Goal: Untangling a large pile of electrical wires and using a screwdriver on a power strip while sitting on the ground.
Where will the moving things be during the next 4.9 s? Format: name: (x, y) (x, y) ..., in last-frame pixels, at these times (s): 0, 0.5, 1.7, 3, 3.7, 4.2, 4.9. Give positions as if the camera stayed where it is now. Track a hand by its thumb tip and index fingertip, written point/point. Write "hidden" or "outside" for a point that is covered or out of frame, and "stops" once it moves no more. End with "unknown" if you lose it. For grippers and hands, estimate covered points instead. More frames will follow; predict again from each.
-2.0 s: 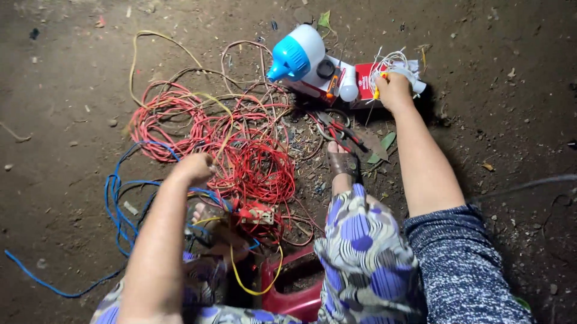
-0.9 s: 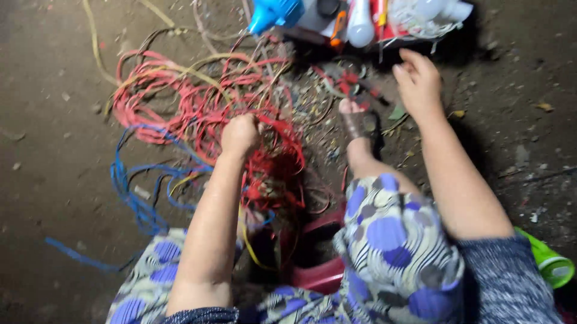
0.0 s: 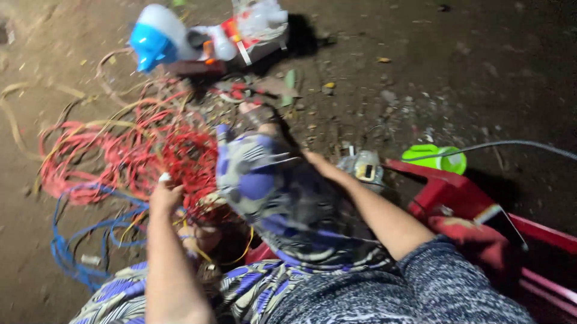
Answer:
yellow wire with white bulb socket: (165, 179) (151, 180) stops
red and beige work glove: (469, 241) (469, 241) hidden outside (3, 99) outside outside
red electrical cord: (191, 167) (191, 167) (191, 167) (191, 167) (165, 156) (126, 175) outside
beige power strip: (220, 183) (220, 183) (220, 183) (220, 183) (220, 183) (191, 196) (189, 208)
left hand: (184, 188)/(175, 185) (125, 170)/(81, 131) (147, 168)/(106, 121) outside/(11, 208) (181, 196)/(162, 190) (89, 181)/(94, 176) outside
right hand: (304, 160)/(296, 154) (318, 198)/(311, 200) (442, 318)/(426, 310) outside outside outside (27, 57)/outside

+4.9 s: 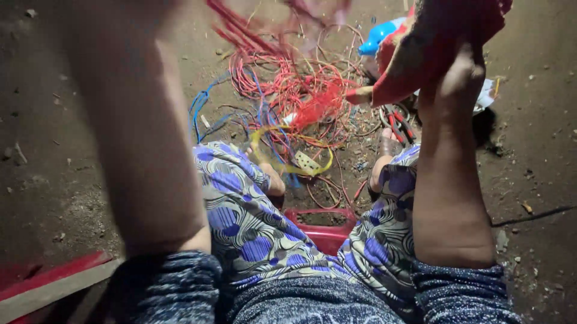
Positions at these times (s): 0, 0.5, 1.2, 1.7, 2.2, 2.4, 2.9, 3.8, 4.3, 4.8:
red and beige work glove: (433, 50) (442, 44) (423, 46) (408, 43) (317, 110) (316, 93) (378, 86) (386, 77) (313, 105) (314, 115)
red electrical cord: (293, 63) (283, 70) (266, 82) (267, 73) (299, 90) (294, 78) (211, 45) (206, 53) (306, 99) (291, 80)
left hand: (270, 6)/(279, 18) (270, 38)/(276, 39) (241, 58)/(242, 66) (226, 43)/(257, 37) (301, 85)/(303, 83) (277, 68)/(274, 74) (114, 32)/(127, 40) (163, 34)/(164, 30) (307, 90)/(309, 89) (278, 68)/(279, 74)
right hand: (461, 36)/(453, 10) (469, 40)/(458, 15) (459, 36)/(446, 26) (446, 29)/(424, 18) (312, 106)/(299, 64) (320, 102)/(318, 97) (380, 91)/(380, 90) (388, 62)/(388, 46) (315, 117)/(318, 99) (316, 127)/(309, 124)

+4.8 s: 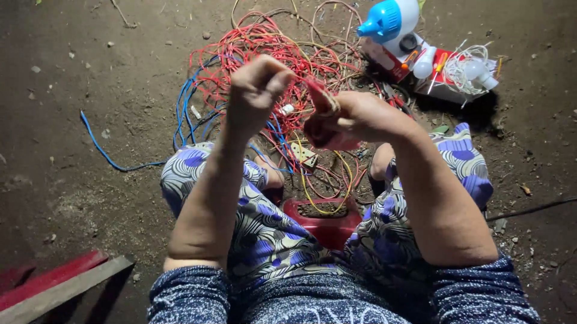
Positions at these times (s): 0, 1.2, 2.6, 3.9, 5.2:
red and beige work glove: (326, 119) (331, 83) (386, 109) (409, 94) (417, 135)
red electrical cord: (296, 79) (310, 101) (245, 64) (199, 49) (257, 63)
left hand: (292, 74)/(292, 79) (318, 85)/(331, 70) (114, 37)/(117, 52) (125, 41)/(137, 48) (85, 40)/(96, 44)
right hand: (329, 131)/(321, 128) (320, 119)/(343, 63) (400, 109)/(386, 89) (426, 51)/(428, 49) (401, 116)/(391, 96)

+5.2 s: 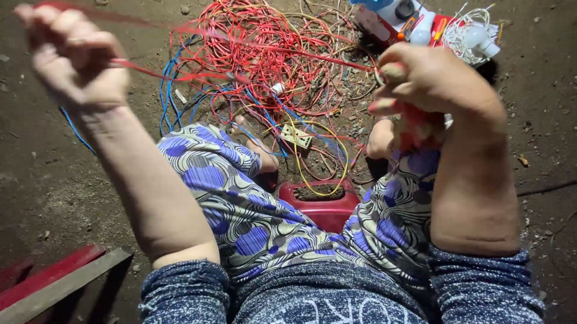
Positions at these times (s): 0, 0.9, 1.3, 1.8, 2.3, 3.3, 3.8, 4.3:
red and beige work glove: (410, 112) (363, 93) (363, 109) (393, 73) (392, 47) (382, 65) (424, 39) (422, 57)
red electrical cord: (230, 40) (295, 34) (300, 35) (276, 38) (241, 1) (131, 9) (263, 64) (327, 102)
left hand: (29, 22)/(42, 25) (302, 49)/(316, 29) (301, 44)/(318, 24) (192, 30)/(188, 32) (50, 17)/(67, 23) (116, 10)/(132, 20) (274, 51)/(283, 58) (332, 121)/(340, 122)
right hand: (393, 92)/(382, 71) (351, 72)/(354, 50) (343, 96)/(346, 68) (393, 54)/(405, 39) (442, 12)/outside (419, 9)/outside outside (434, 102)/outside

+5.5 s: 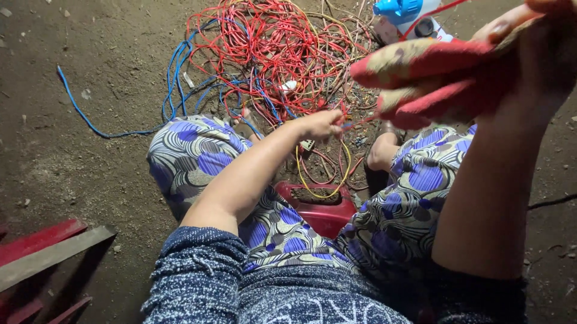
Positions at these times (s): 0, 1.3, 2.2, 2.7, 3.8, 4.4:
red and beige work glove: (437, 79) (469, 92) (504, 90) (375, 99) (430, 82) (430, 80)
red electrical cord: (347, 110) (380, 163) (307, 17) (310, 86) (363, 71) (368, 66)
left hand: (342, 130)/(338, 129) (377, 186)/(365, 184) (93, 13)/(101, 25) (290, 42)/(298, 58) (296, 92)/(307, 90) (308, 101)/(311, 114)
right hand: (534, 30)/(536, 5) outside/(550, 31) (545, 42)/(567, 21) (316, 109)/(321, 105) (442, 34)/(449, 22) (446, 41)/(443, 26)

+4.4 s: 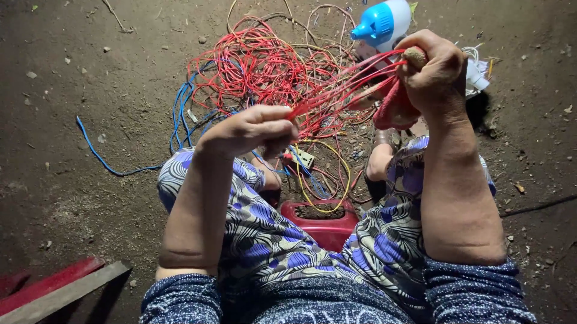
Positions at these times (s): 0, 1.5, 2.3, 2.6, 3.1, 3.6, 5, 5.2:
red and beige work glove: (398, 97) (375, 158) (363, 140) (366, 144) (373, 145) (389, 164) (368, 64) (384, 150)
red electrical cord: (338, 92) (276, 108) (329, 108) (329, 115) (317, 107) (327, 118) (194, 63) (193, 90)
left hand: (288, 127)/(293, 138) (222, 57)/(232, 60) (322, 105)/(325, 122) (322, 109)/(324, 128) (297, 115)/(302, 134) (306, 119)/(325, 125) (88, 77)/(91, 71) (107, 71)/(114, 65)
right hand: (406, 63)/(400, 51) (342, 136)/(347, 135) (344, 115)/(336, 90) (335, 97)/(329, 92) (343, 131)/(331, 101) (352, 162)/(338, 127) (389, 74)/(385, 65) (359, 130)/(358, 129)

